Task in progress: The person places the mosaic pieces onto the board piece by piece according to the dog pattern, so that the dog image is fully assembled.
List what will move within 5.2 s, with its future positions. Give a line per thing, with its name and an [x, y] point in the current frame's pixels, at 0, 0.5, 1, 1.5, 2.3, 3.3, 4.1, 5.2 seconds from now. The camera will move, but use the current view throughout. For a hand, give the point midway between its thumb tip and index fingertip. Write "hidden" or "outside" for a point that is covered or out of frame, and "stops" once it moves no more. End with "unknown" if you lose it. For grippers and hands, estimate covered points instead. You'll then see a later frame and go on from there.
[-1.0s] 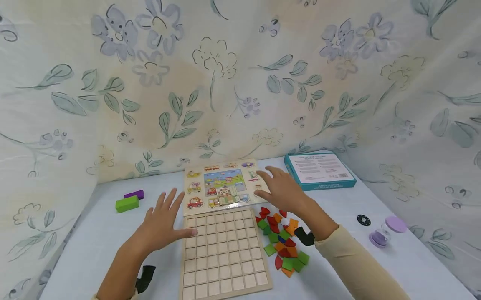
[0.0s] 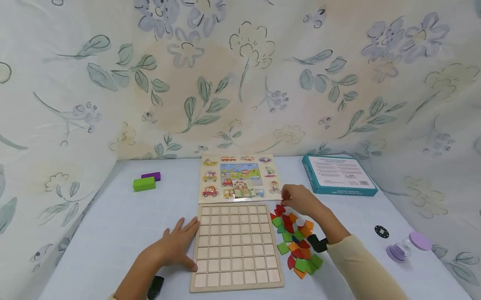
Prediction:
red quarter-circle tile: [286, 198] [217, 210] stops
orange square tile: [292, 217] [292, 217] [292, 217] [294, 217] [230, 206] [227, 210] stops
red quarter-circle tile: [280, 208] [280, 208] [280, 208] [280, 208] [280, 208] [280, 204] [237, 209] [236, 209]
right hand: [272, 203] [218, 208] [228, 205] [293, 218] [235, 206] [278, 207] [238, 209] [279, 211]

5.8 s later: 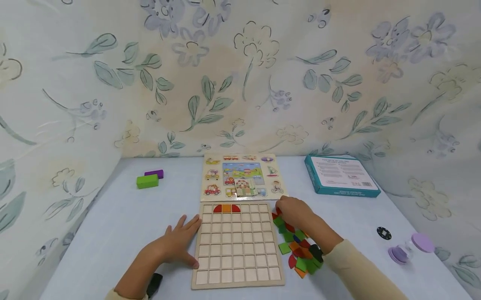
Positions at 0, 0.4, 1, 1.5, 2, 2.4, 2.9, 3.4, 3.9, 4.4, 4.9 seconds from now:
red quarter-circle tile: [278, 210] [264, 199] [209, 218] stops
green square tile: [280, 221] [280, 221] [280, 221] [280, 221] [279, 221] [279, 221] [258, 210] [206, 226] stops
right hand: [280, 215] [260, 202] [206, 219] [209, 222] [233, 215] [281, 224] [259, 213] [208, 224] [217, 228] [290, 220] [291, 223]

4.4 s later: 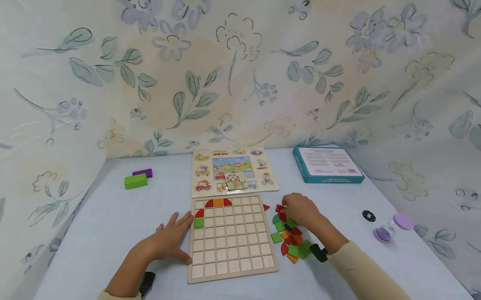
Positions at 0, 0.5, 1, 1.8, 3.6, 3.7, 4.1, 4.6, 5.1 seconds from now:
red quarter-circle tile: [280, 208] [280, 208] [214, 215] [199, 232] stops
round white eye tile: [292, 211] [292, 211] [292, 211] [292, 211] [292, 211] [292, 211] [290, 209] [287, 208] [216, 210]
right hand: [281, 211] [282, 213] [217, 217] [199, 238] [198, 236] [199, 235] [281, 208] [287, 210] [218, 207]

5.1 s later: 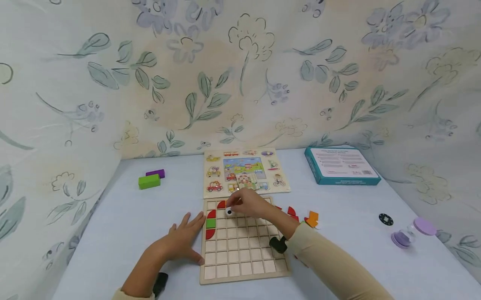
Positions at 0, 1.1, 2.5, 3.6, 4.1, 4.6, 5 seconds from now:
round white eye tile: [316, 224] [316, 224] [320, 223] [240, 210] stops
right hand: [231, 209] [220, 212] [320, 225] [240, 209] [237, 213] [238, 214] [246, 208]

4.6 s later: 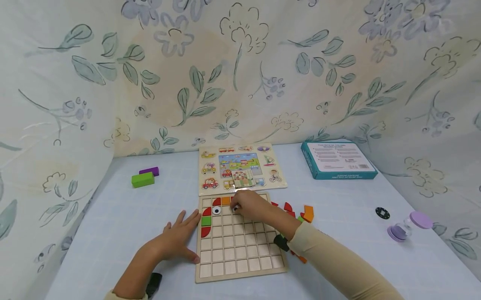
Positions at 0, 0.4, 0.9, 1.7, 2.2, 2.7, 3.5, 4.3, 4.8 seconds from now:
small red triangle tile: [274, 204] [274, 204] [274, 204] [274, 204] [275, 203] [231, 205] [227, 210] stops
red quarter-circle tile: [288, 207] [288, 207] [288, 207] [288, 207] [288, 207] [288, 207] [288, 207] [270, 204] [237, 219]
right hand: [234, 212] [242, 205] [300, 214] [299, 241] [275, 207] [238, 203] unknown

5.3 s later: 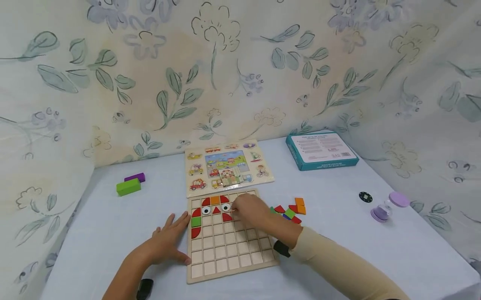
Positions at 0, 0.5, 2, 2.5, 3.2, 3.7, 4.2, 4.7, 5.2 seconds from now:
red quarter-circle tile: [280, 209] [278, 210] hidden [225, 225] stops
red quarter-circle tile: [293, 208] [293, 208] [293, 208] [288, 204] [209, 216] [207, 220] [205, 220] stops
right hand: [237, 214] [281, 214] unknown

